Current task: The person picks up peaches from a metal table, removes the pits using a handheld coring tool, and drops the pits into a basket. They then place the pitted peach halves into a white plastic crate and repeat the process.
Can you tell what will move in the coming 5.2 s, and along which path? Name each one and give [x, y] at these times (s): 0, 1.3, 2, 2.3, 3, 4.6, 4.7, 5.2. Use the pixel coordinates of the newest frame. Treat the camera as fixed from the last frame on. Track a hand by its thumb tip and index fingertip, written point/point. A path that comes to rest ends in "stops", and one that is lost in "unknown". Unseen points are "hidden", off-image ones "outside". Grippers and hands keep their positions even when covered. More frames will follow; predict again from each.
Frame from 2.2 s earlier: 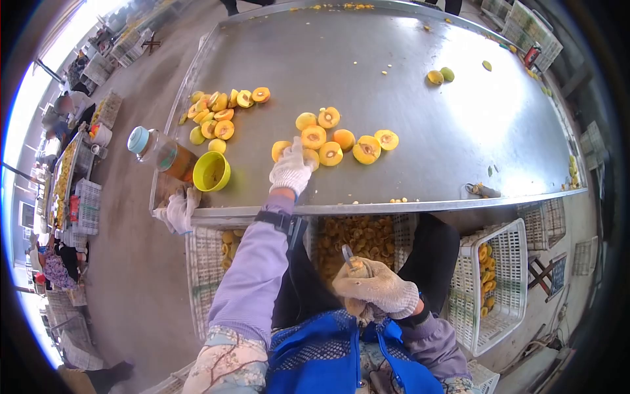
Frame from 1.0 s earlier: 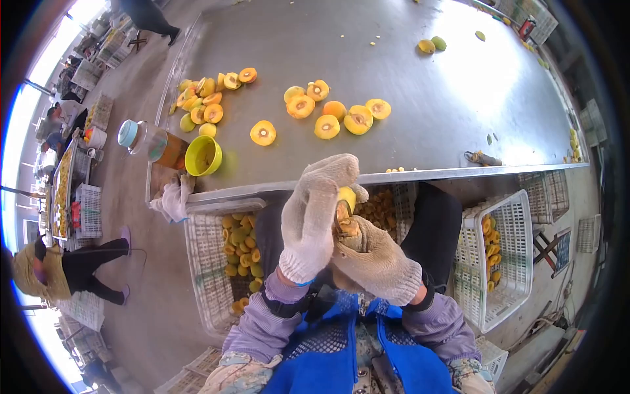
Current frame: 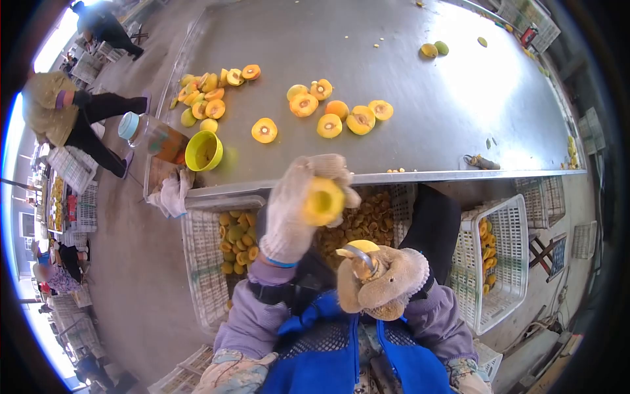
metal loop coring tool: [364, 262] [340, 229] [321, 236] [326, 243] [351, 254] hidden hidden hidden
yellow peach half: [264, 130] [318, 197] [301, 220] [318, 228] hidden [362, 250] [357, 253] [362, 281]
left hand: [301, 157]/[332, 163] [322, 210]/[316, 182] [256, 200]/[299, 175] [286, 219]/[309, 188] [358, 227]/[362, 195] [351, 229]/[374, 209] [344, 228]/[370, 212] [369, 258]/[383, 257]
right hand: [372, 306]/[356, 304] [333, 252]/[335, 242] [304, 256]/[319, 251] [311, 267]/[319, 260] [331, 284]/[331, 290] [380, 274]/[375, 284] [371, 276]/[364, 291] [363, 288]/[356, 296]

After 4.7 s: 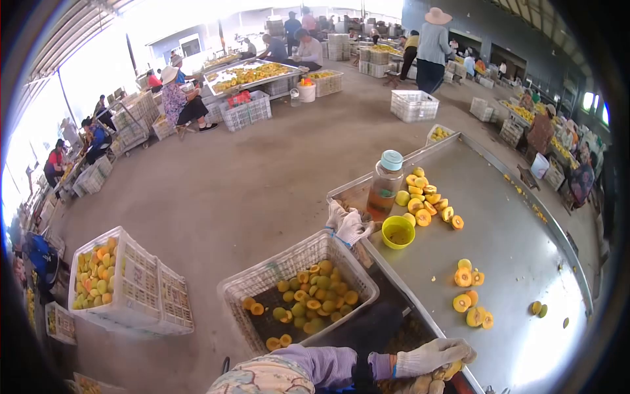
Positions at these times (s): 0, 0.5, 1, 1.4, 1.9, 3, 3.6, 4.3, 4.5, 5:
metal loop coring tool: hidden hidden hidden [447, 379] [429, 367] [418, 357] [416, 356] [410, 357] stops
left hand: [466, 353]/[470, 357] [469, 370]/[461, 378] [467, 363]/[477, 354] [430, 300]/[432, 294] [399, 303]/[403, 279] [405, 304]/[412, 285] stops
right hand: [446, 384]/[433, 390] [436, 387]/[425, 390] [435, 390]/[432, 387] [437, 392]/[440, 384] [421, 381]/[421, 372] [405, 372]/[408, 354] [404, 372]/[407, 352] [400, 369]/[392, 370] [400, 370]/[392, 367] [394, 373]/[398, 356]

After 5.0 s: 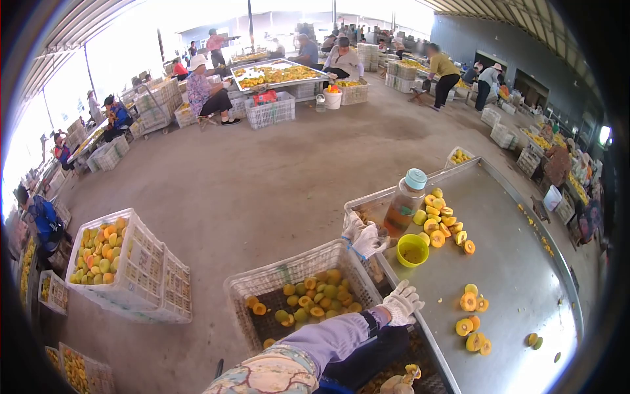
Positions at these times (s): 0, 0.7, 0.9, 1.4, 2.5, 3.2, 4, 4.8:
metal loop coring tool: [411, 373] [411, 376] [411, 376] [407, 380] [446, 379] [420, 380] [450, 381] [429, 374]
yellow peach half: [481, 303] [481, 303] [481, 303] [481, 303] [474, 314] [454, 347] [436, 358] [438, 361]
left hand: [411, 322]/[420, 304] [411, 323]/[420, 304] [411, 323]/[420, 304] [411, 322]/[420, 304] [473, 321]/[480, 313] [453, 360]/[465, 353] [444, 359]/[448, 349] [455, 340]/[458, 344]
right hand: [395, 388]/[400, 372] [397, 388]/[393, 382] [396, 387]/[392, 381] [392, 392]/[383, 391] [437, 384]/[429, 386] [407, 383]/[404, 380] [437, 381]/[437, 377] [418, 375]/[420, 376]

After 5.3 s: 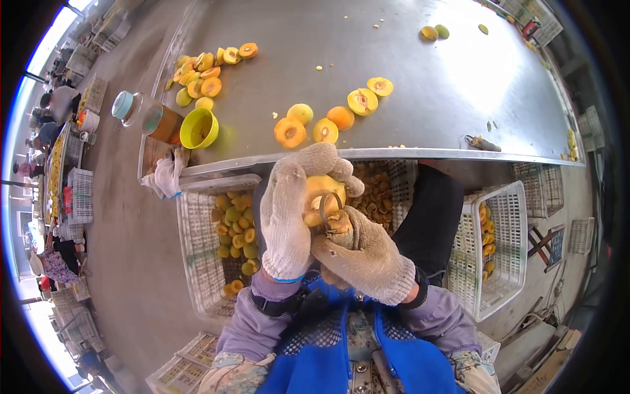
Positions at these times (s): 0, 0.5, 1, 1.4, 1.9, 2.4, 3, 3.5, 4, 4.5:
metal loop coring tool: [337, 221] [345, 228] [359, 223] [363, 243] [367, 238] [386, 205] [354, 188] [339, 200] stops
yellow peach half: [323, 199] [342, 201] [357, 208] [369, 214] [385, 221] hidden hidden hidden hidden hidden
orange peach half: [289, 132] [289, 132] [289, 132] [289, 132] [289, 132] [289, 132] [295, 125] [303, 168] [318, 179] [319, 184]
left hand: [292, 169]/[327, 155] [315, 196]/[331, 164] [354, 191]/[365, 165] [380, 207]/[393, 194] [373, 191]/[393, 193] [246, 171]/[243, 163] [303, 129]/[287, 119] [311, 161]/[312, 140] [311, 165]/[325, 148] [315, 168]/[326, 150]
right hand: [316, 241]/[318, 240] [330, 247]/[326, 246] [338, 254]/[338, 253] [364, 268]/[346, 281] [378, 270]/[348, 277] [380, 231]/[369, 237] [343, 214]/[334, 210] [327, 218]/[320, 208] [324, 218]/[329, 212] [324, 222]/[328, 212]

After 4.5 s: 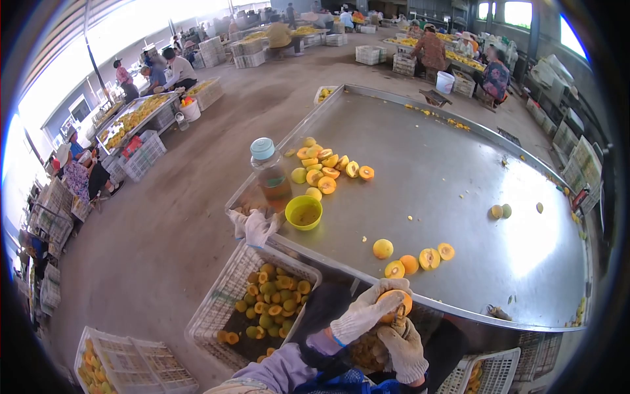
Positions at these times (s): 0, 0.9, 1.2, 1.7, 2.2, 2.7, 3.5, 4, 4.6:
metal loop coring tool: [399, 321] [396, 323] [395, 327] [404, 337] [407, 347] [409, 351] [427, 344] [421, 333] [426, 319]
orange peach half: [394, 305] [397, 305] [402, 314] [396, 319] [412, 323] [418, 333] [354, 282] hidden hidden
yellow-green peach half: [395, 270] [395, 270] [395, 270] [395, 270] [395, 270] [395, 270] [395, 270] [398, 261] [420, 302]
left hand: [398, 295]/[405, 287] [388, 283]/[399, 280] [396, 296]/[404, 288] [418, 311]/[421, 299] [429, 331]/[434, 312] [432, 328]/[439, 313] [356, 269]/[357, 265] [413, 278]/[418, 261] [424, 279]/[436, 282]
right hand: [383, 329]/[385, 324] [383, 332]/[388, 333] [382, 336]/[385, 336] [388, 348]/[381, 354] [411, 355]/[390, 352] [415, 358]/[398, 370] [424, 358]/[406, 364] [414, 346]/[404, 351] [413, 326]/[407, 325]

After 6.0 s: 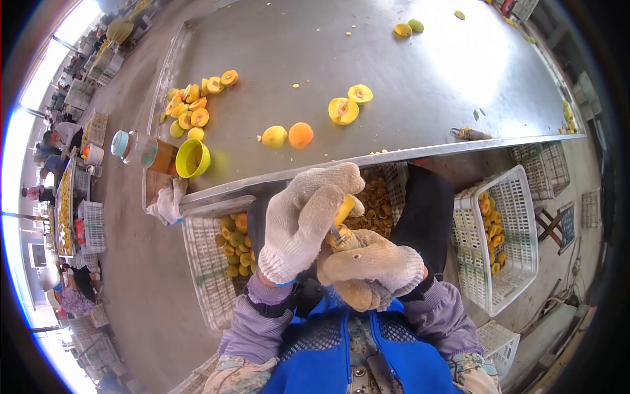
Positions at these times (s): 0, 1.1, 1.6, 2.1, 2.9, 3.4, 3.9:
metal loop coring tool: [340, 235] [347, 208] [326, 197] [326, 204] [335, 209] [323, 205] [328, 194]
deep orange peach half: [300, 135] [290, 130] [287, 161] [302, 184] [302, 189] [295, 194] [276, 215]
left hand: [331, 189]/[344, 172] [319, 143]/[305, 120] [271, 141]/[302, 134] [289, 172]/[308, 154] [300, 189]/[308, 162] [294, 172]/[310, 153] [263, 184]/[290, 157]
right hand: [330, 263]/[326, 270] [337, 231]/[343, 232] [313, 219]/[320, 220] [312, 224]/[319, 221] [316, 226]/[317, 211] [307, 228]/[306, 215] [317, 219]/[317, 210]

